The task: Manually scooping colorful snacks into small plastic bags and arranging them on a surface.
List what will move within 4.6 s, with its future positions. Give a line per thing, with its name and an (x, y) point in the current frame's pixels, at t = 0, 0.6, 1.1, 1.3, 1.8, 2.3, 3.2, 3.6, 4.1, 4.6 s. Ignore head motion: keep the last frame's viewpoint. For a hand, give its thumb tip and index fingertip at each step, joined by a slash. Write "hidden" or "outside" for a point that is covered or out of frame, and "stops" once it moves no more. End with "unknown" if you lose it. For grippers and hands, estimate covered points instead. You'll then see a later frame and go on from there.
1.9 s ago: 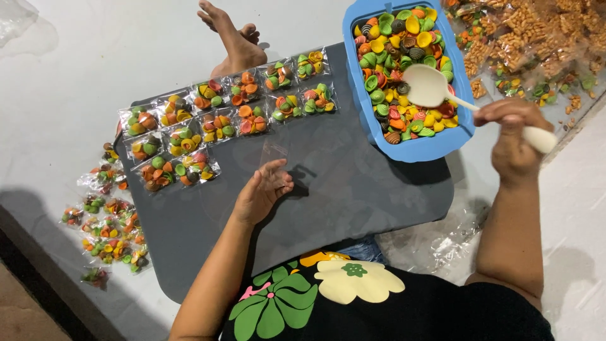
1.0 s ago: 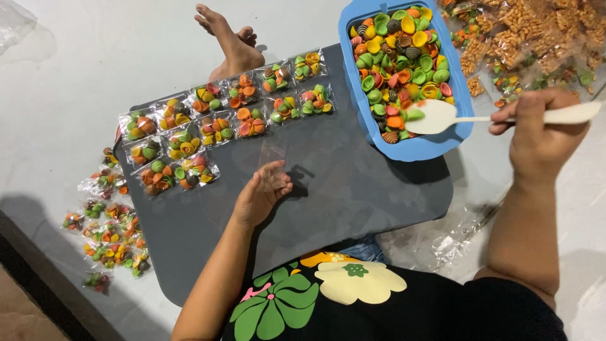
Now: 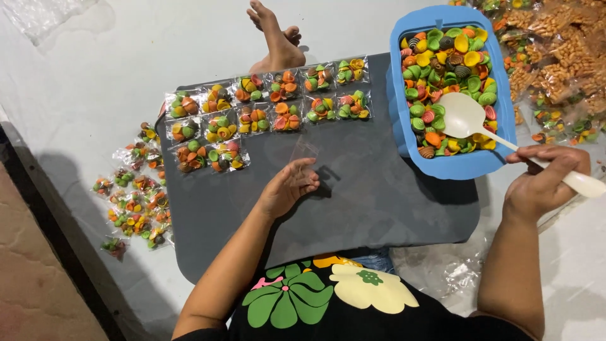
white plastic spoon: (490, 134) (480, 133) (504, 135) (488, 139) (369, 155) (361, 170) (374, 195) (474, 214) (515, 148) (494, 134)
small clear plastic snack bag: (302, 163) (304, 160) (301, 164) (299, 164) (301, 164) (293, 171) (299, 164) (289, 161) (292, 160) (296, 161)
left hand: (288, 167)/(312, 161) (290, 166)/(312, 158) (287, 167)/(311, 160) (284, 167)/(309, 157) (283, 169)/(311, 154) (273, 162)/(309, 155) (288, 168)/(301, 159) (290, 172)/(298, 159) (288, 170)/(295, 156) (290, 172)/(298, 154)
right hand: (574, 160)/(551, 154) (564, 155)/(541, 151) (598, 164)/(572, 160) (589, 170)/(564, 164) (443, 159)/(429, 162) (394, 249)/(390, 215) (353, 190)/(347, 172) (566, 206)/(556, 201) (564, 178)/(563, 163) (568, 156)/(553, 144)

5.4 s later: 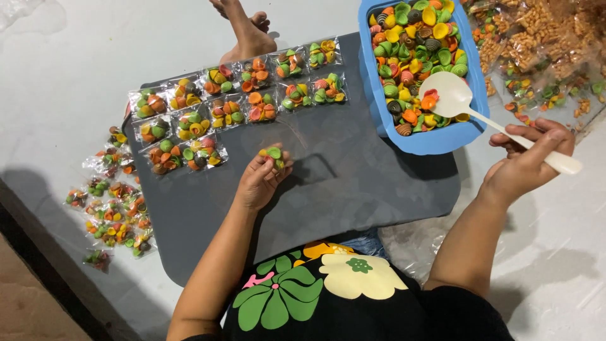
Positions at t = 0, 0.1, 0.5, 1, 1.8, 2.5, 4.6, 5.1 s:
white plastic spoon: (475, 115) (470, 111) (463, 113) (460, 108) (386, 124) (379, 135) (421, 109) (421, 109)
left hand: (270, 162)/(279, 146) (271, 163)/(279, 147) (270, 164)/(280, 148) (271, 163)/(280, 147) (275, 166)/(283, 148) (271, 167)/(274, 142) (266, 161)/(268, 143) (266, 159)/(267, 141)
right hand: (560, 134)/(545, 122) (538, 131)/(529, 121) (542, 126)/(525, 117) (535, 120)/(523, 112) (467, 134)/(450, 123) (441, 188)/(435, 160) unknown

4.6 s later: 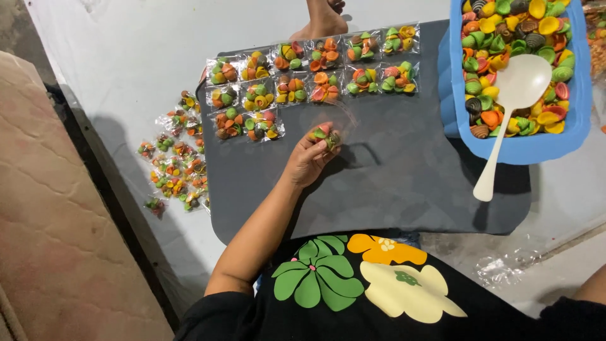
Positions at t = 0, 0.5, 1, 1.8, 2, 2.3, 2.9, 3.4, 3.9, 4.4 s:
white plastic spoon: (510, 108) (510, 108) (510, 108) (542, 94) (549, 86) (543, 94) (544, 104) (554, 116) (548, 116) (547, 120)

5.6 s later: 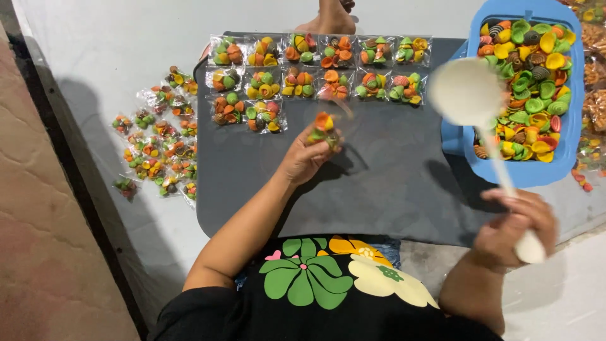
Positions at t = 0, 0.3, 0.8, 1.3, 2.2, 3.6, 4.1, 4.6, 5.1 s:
white plastic spoon: (483, 128) (550, 121) (525, 123) stops
small clear plastic snack bag: (326, 128) (331, 134) (330, 130) (334, 137) (346, 151) (348, 150) (353, 153) (348, 154) (350, 141)
left hand: (327, 147)/(329, 114) (330, 141)/(337, 122) (329, 134)/(334, 113) (335, 134)/(340, 129) (344, 145)/(349, 140) (340, 141)/(344, 131) (329, 137)/(338, 126) (338, 149)/(345, 136) (343, 149)/(341, 137)
right hand: (519, 210)/(515, 202) (537, 182)/(536, 171) (477, 184)/(520, 161) (382, 202)/(399, 175) (348, 155)/(354, 139) (359, 145)/(360, 135) (369, 149)/(368, 149) (365, 150)/(361, 153) (390, 134)/(380, 125)

